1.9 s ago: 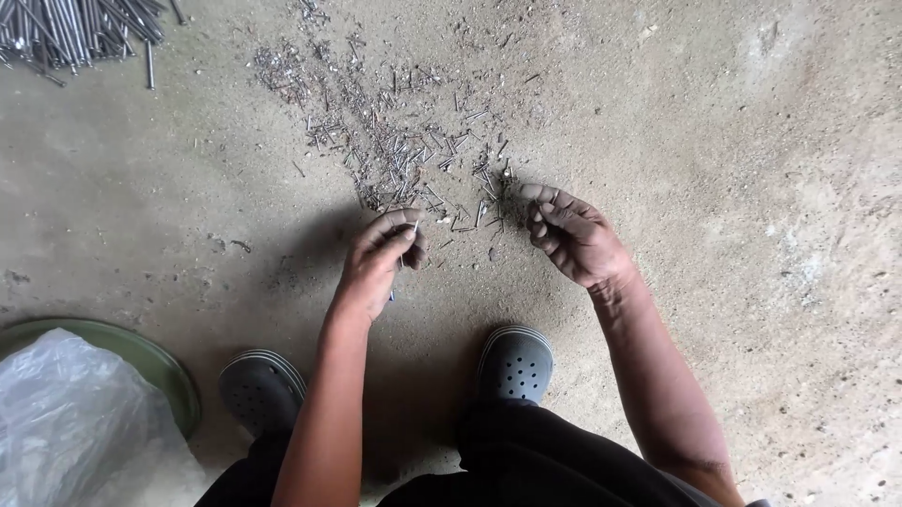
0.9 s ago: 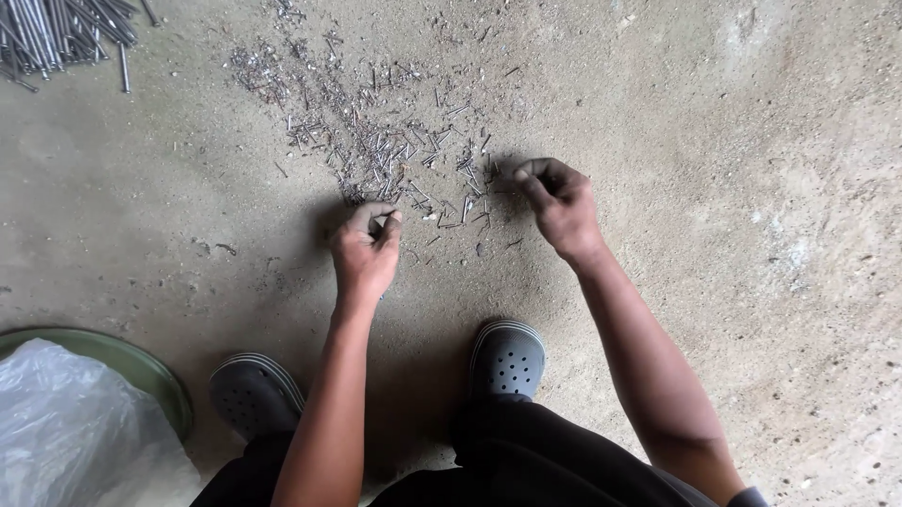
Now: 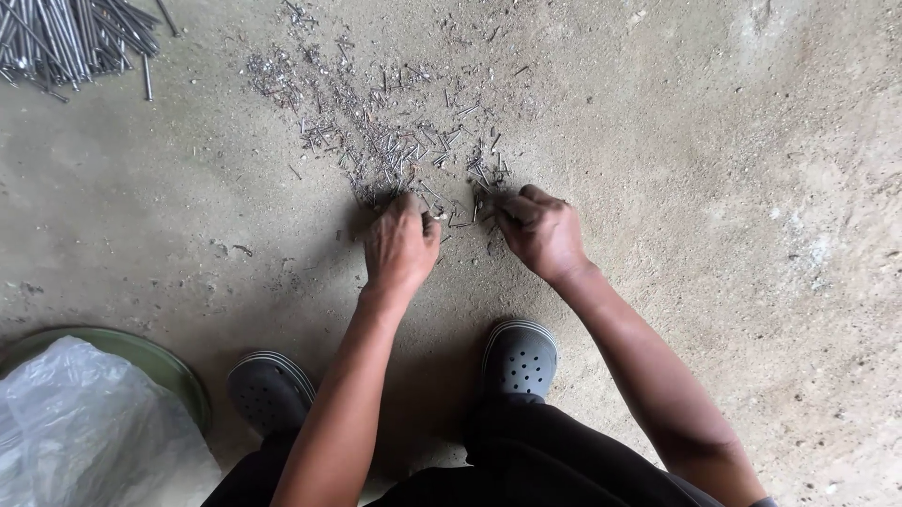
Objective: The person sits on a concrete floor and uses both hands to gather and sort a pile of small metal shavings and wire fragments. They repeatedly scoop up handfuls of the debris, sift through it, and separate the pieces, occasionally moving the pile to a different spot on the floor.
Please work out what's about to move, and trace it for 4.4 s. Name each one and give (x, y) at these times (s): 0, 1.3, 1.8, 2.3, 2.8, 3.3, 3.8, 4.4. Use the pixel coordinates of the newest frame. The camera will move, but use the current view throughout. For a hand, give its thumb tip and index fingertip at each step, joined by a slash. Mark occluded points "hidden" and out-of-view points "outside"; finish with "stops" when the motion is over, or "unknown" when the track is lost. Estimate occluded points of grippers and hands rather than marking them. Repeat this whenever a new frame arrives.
left hand: (426, 219)/(422, 212) (393, 169)/(389, 154) (419, 159)/(413, 152) (428, 159)/(419, 156) (363, 198)/(366, 182) (398, 195)/(394, 190) (399, 193)/(392, 189) (376, 217)/(377, 214)
right hand: (492, 207)/(497, 211) (444, 170)/(441, 171) (461, 180)/(457, 178) (490, 144)/(495, 150) (479, 105)/(481, 107) (537, 171)/(514, 177) (525, 169)/(526, 164) (474, 163)/(475, 158)

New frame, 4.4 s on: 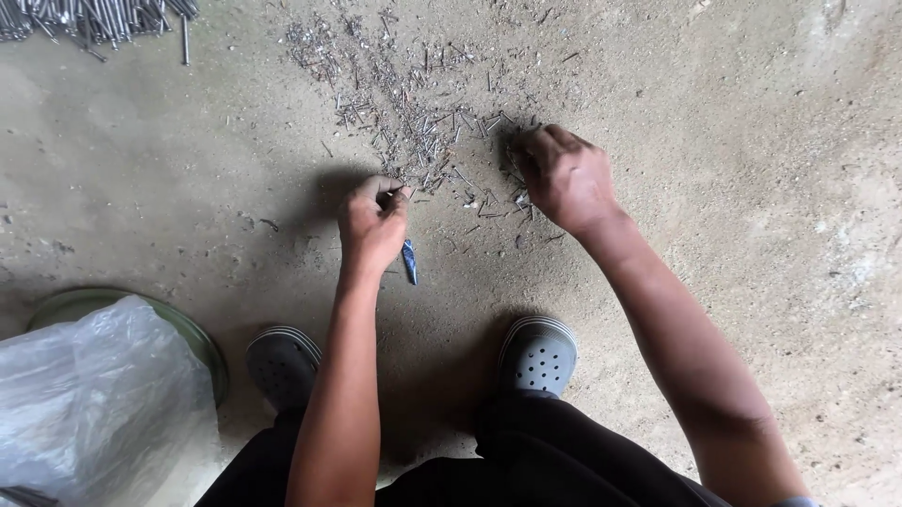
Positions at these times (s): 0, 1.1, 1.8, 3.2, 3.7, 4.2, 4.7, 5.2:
handful of small nails: (388, 199) (402, 206) (428, 177) hidden (352, 124) (376, 126) (387, 165) (397, 201)
left hand: (407, 200)/(407, 197) (422, 199)/(420, 194) (443, 170)/(447, 163) (435, 110)/(435, 114) (359, 95)/(370, 103) (399, 124)/(404, 116) (450, 200)/(456, 193) (416, 204)/(421, 201)
right hand: (513, 151)/(515, 146) (550, 155)/(553, 152) (521, 174)/(515, 171) (483, 99)/(482, 96) (468, 103)/(473, 106) (482, 172)/(487, 166) (475, 183)/(475, 175) (480, 167)/(474, 162)

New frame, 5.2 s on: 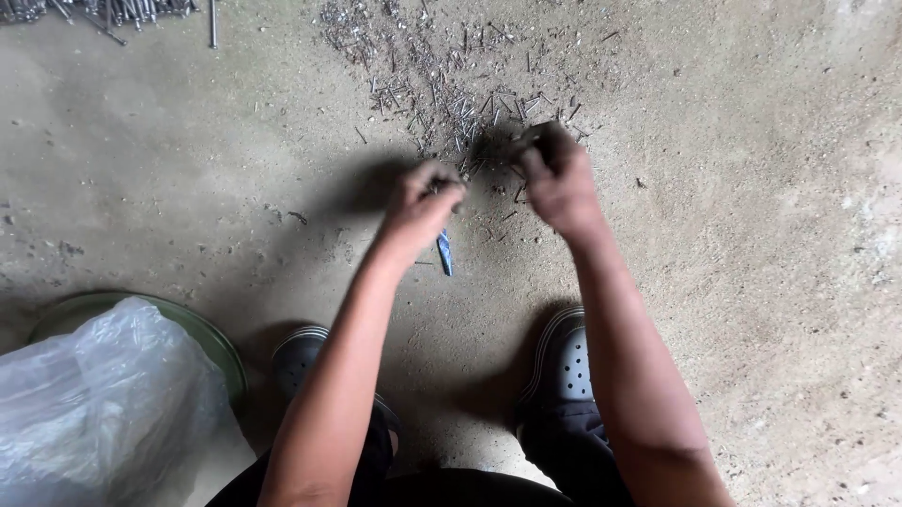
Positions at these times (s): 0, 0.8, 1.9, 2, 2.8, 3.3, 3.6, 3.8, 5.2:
handful of small nails: (437, 187) (406, 145) (409, 160) (405, 163) hidden hidden hidden hidden (449, 144)
handful of small nails: hidden (620, 163) hidden hidden hidden hidden hidden hidden (588, 169)
left hand: (458, 190)/(461, 187) (411, 108)/(431, 102) (438, 160)/(442, 160) (431, 160)/(430, 160) (479, 161)/(484, 155) (457, 171)/(440, 174) (452, 152)/(452, 149) (456, 174)/(456, 169) (459, 115)/(465, 123)
right hand: (524, 149)/(517, 145) (633, 143)/(629, 103) (492, 170)/(502, 163) (489, 170)/(507, 156) (512, 177)/(517, 168) (474, 180)/(495, 166) (523, 170)/(522, 164) (491, 172)/(491, 164) (591, 158)/(577, 150)

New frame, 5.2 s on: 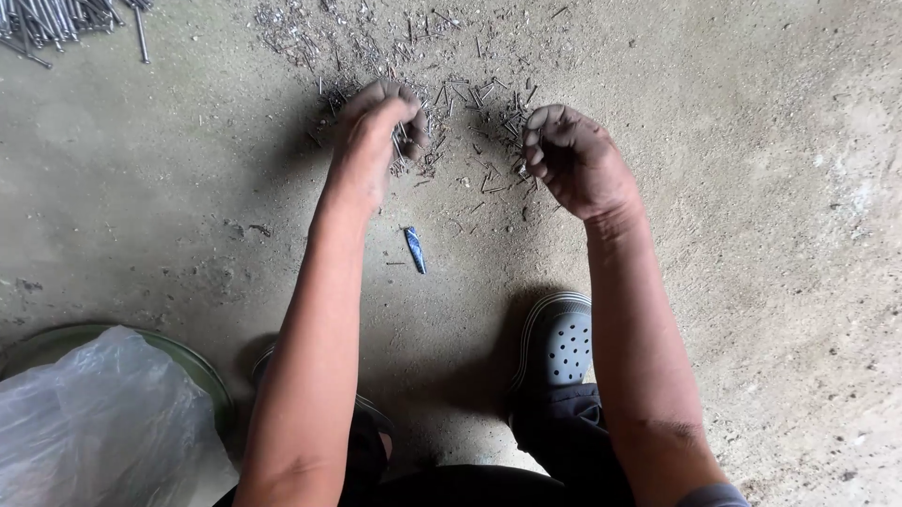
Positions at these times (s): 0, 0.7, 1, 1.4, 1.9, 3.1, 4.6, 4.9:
handful of small nails: (547, 151) (566, 148) (575, 146) (586, 145) hidden hidden hidden (518, 127)
left hand: (408, 107)/(414, 114) (447, 88)/(456, 69) (443, 76)/(450, 64) (439, 86)/(453, 57) (442, 102)/(427, 142) (399, 150)/(394, 135) (414, 99)/(410, 104) (389, 108)/(375, 128)
right hand: (550, 138)/(534, 131) (486, 82)/(495, 85) (513, 96)/(514, 103) (610, 123)/(591, 135) (554, 132)/(557, 123) (426, 122)/(423, 104) (455, 114)/(460, 119) (519, 119)/(527, 125)

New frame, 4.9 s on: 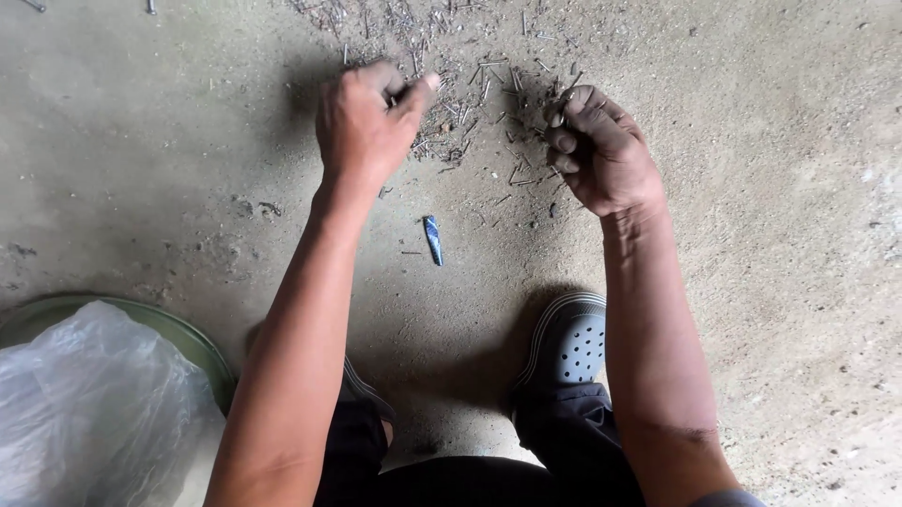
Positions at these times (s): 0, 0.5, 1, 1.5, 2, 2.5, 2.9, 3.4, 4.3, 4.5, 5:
handful of small nails: hidden hidden hidden (404, 133) hidden hidden hidden (385, 134) hidden hidden hidden
handful of small nails: (567, 118) (574, 111) (574, 103) (575, 95) (575, 102) (570, 105) (566, 107) (561, 109) hidden hidden hidden
left hand: (422, 83)/(405, 106) (439, 102)/(436, 119) (413, 107)/(411, 115) (412, 99)/(417, 90) (422, 52)/(425, 80) (430, 85)/(432, 96) (454, 85)/(430, 68) (398, 106)/(402, 75) (417, 97)/(420, 87) (419, 142)/(419, 126) (420, 149)/(413, 141)
right hand: (569, 109)/(577, 116) (549, 105)/(548, 110) (491, 66)/(487, 65) (560, 88)/(565, 85) (565, 75)/(572, 94) (496, 82)/(496, 71) (497, 73)/(503, 72) (555, 90)/(542, 67) (536, 58)/(543, 76) (551, 94)/(551, 91) (508, 97)/(505, 85)

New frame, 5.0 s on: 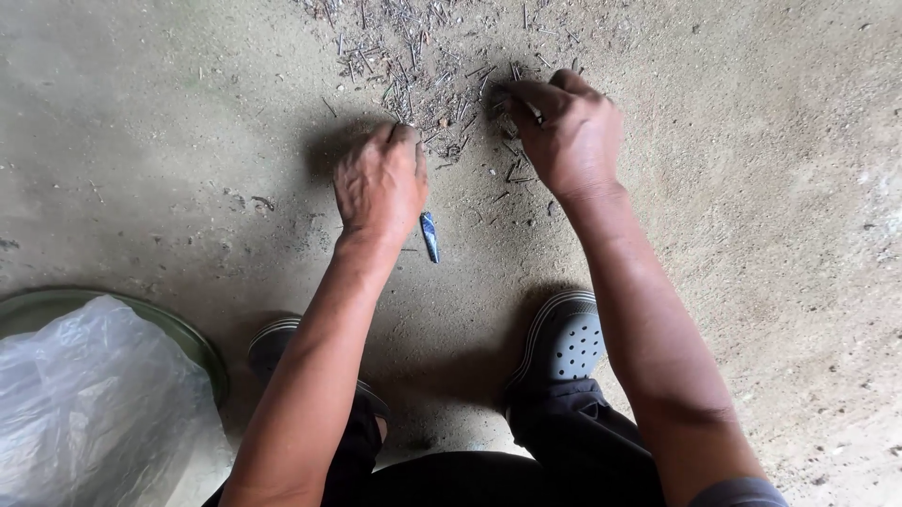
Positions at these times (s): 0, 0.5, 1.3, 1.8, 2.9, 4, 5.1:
handful of small nails: hidden (348, 146) hidden hidden (380, 168) hidden (377, 176)
handful of small nails: hidden (557, 115) hidden hidden (571, 170) hidden hidden
left hand: (418, 146)/(410, 137) (379, 130)/(382, 136) (408, 151)/(402, 145) (399, 155)/(396, 147) (395, 161)/(399, 147) (418, 153)/(406, 147) (376, 145)/(375, 139)
right hand: (508, 95)/(505, 83) (539, 102)/(536, 105) (547, 159)/(543, 151) (514, 188)/(512, 187) (569, 170)/(547, 158) (525, 185)/(535, 176) (469, 105)/(469, 105)

